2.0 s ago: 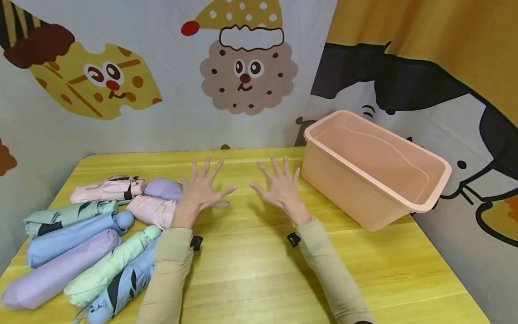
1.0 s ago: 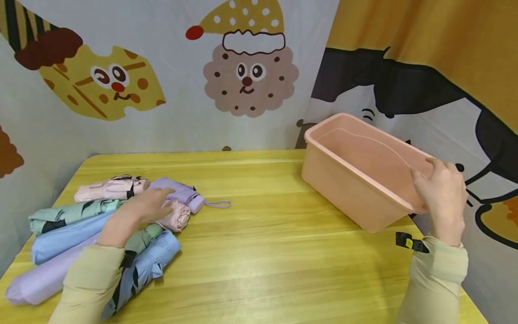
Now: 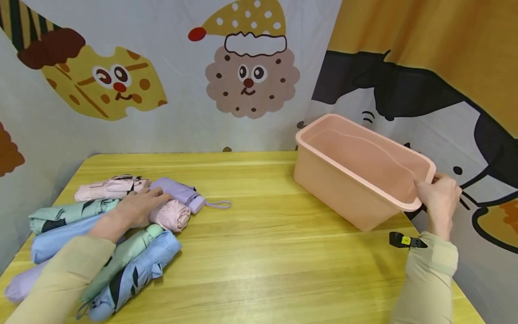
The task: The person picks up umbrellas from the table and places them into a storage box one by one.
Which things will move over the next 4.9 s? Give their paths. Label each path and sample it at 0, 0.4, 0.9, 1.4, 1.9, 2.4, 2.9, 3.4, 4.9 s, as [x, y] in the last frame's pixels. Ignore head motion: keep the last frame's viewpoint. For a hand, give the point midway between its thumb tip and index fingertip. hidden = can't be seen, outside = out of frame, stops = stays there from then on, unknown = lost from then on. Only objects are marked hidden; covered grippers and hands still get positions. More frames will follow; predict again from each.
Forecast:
pink plastic storage box: [362, 171] [345, 171] [320, 175] [298, 181] [286, 185] [278, 189] [269, 192] stops
short pale pink folded umbrella: [163, 213] [163, 214] [163, 214] [163, 214] [163, 213] [161, 209] [155, 189] [172, 163] [264, 158]
left hand: [161, 206] [162, 205] [163, 207] [164, 210] [163, 210] [161, 208] [151, 188] [167, 165] [261, 152]
right hand: [427, 181] [412, 171] [383, 162] [359, 158] [344, 159] [337, 160] [328, 159] stops

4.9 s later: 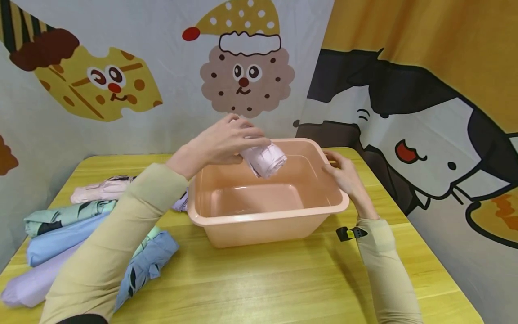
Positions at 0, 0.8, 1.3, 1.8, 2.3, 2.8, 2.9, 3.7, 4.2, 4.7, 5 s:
short pale pink folded umbrella: [259, 155] [291, 164] [298, 178] [303, 189] [299, 197] [297, 201] [295, 201] [284, 197] stops
left hand: [256, 150] [291, 159] [301, 175] [305, 187] [302, 198] [302, 202] [303, 198] [312, 164] [278, 130] [216, 136] [193, 149]

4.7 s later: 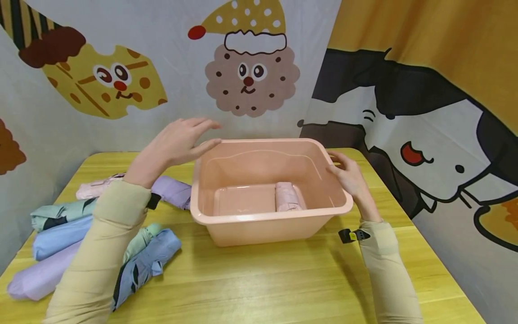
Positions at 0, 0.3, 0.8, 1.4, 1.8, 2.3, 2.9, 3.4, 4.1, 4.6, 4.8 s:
short lavender folded umbrella: [174, 193] [174, 193] [174, 193] [177, 195] [176, 197] [176, 197] [176, 195] [176, 191] [172, 181] [170, 170] [167, 164]
left hand: [221, 135] [197, 148] [186, 178] [186, 198] [188, 198] [188, 198] [186, 195] [185, 192] [182, 186] [180, 176] [178, 173]

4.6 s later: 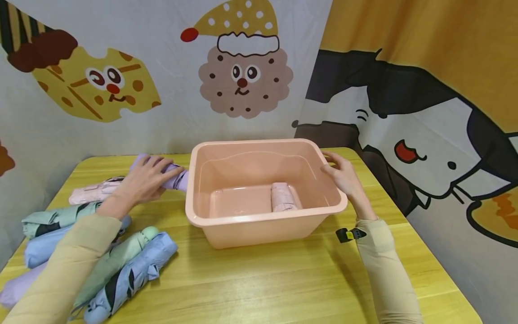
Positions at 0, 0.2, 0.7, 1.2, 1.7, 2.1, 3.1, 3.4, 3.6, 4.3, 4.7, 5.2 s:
short lavender folded umbrella: [162, 174] [159, 169] [152, 158] [151, 146] [174, 137] [194, 136] [243, 144] [255, 148] [258, 149] [271, 149] [281, 155] [288, 162]
left hand: [175, 178] [173, 174] [168, 164] [168, 152] [191, 143] [212, 143] [257, 160] [267, 162] [269, 163] [285, 164] [292, 169] [299, 179]

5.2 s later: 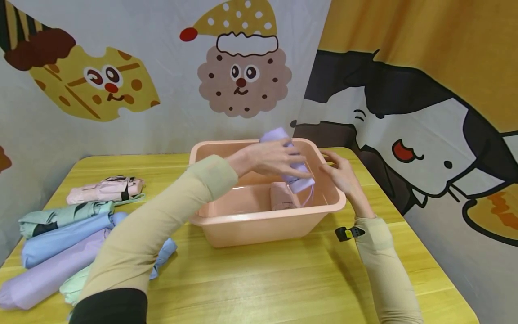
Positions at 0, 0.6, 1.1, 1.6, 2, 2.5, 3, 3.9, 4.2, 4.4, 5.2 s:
short lavender folded umbrella: [287, 161] [292, 169] [296, 184] [296, 191] stops
blue umbrella with black pattern: [164, 254] [164, 254] [164, 254] [164, 254] [164, 254] [164, 254] [164, 254] [164, 254] [164, 254] [164, 254] [134, 276]
left hand: [299, 178] [302, 183] [305, 196] [304, 184] [304, 166] [282, 135] [230, 144] [183, 190] [178, 232] [173, 244] [174, 255]

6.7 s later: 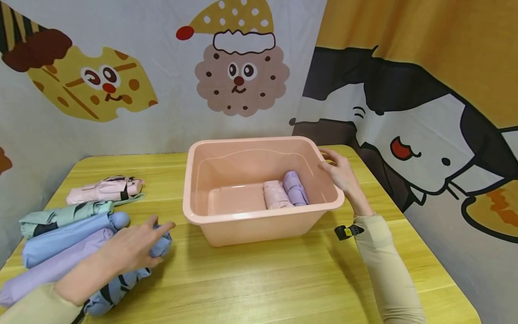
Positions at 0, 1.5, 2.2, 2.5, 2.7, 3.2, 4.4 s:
blue umbrella with black pattern: [129, 271] [142, 247] [146, 232] [144, 218] [142, 209] [145, 179] [227, 160]
left hand: [169, 246] [162, 237] [161, 231] [154, 223] [159, 212] [152, 185] [235, 168]

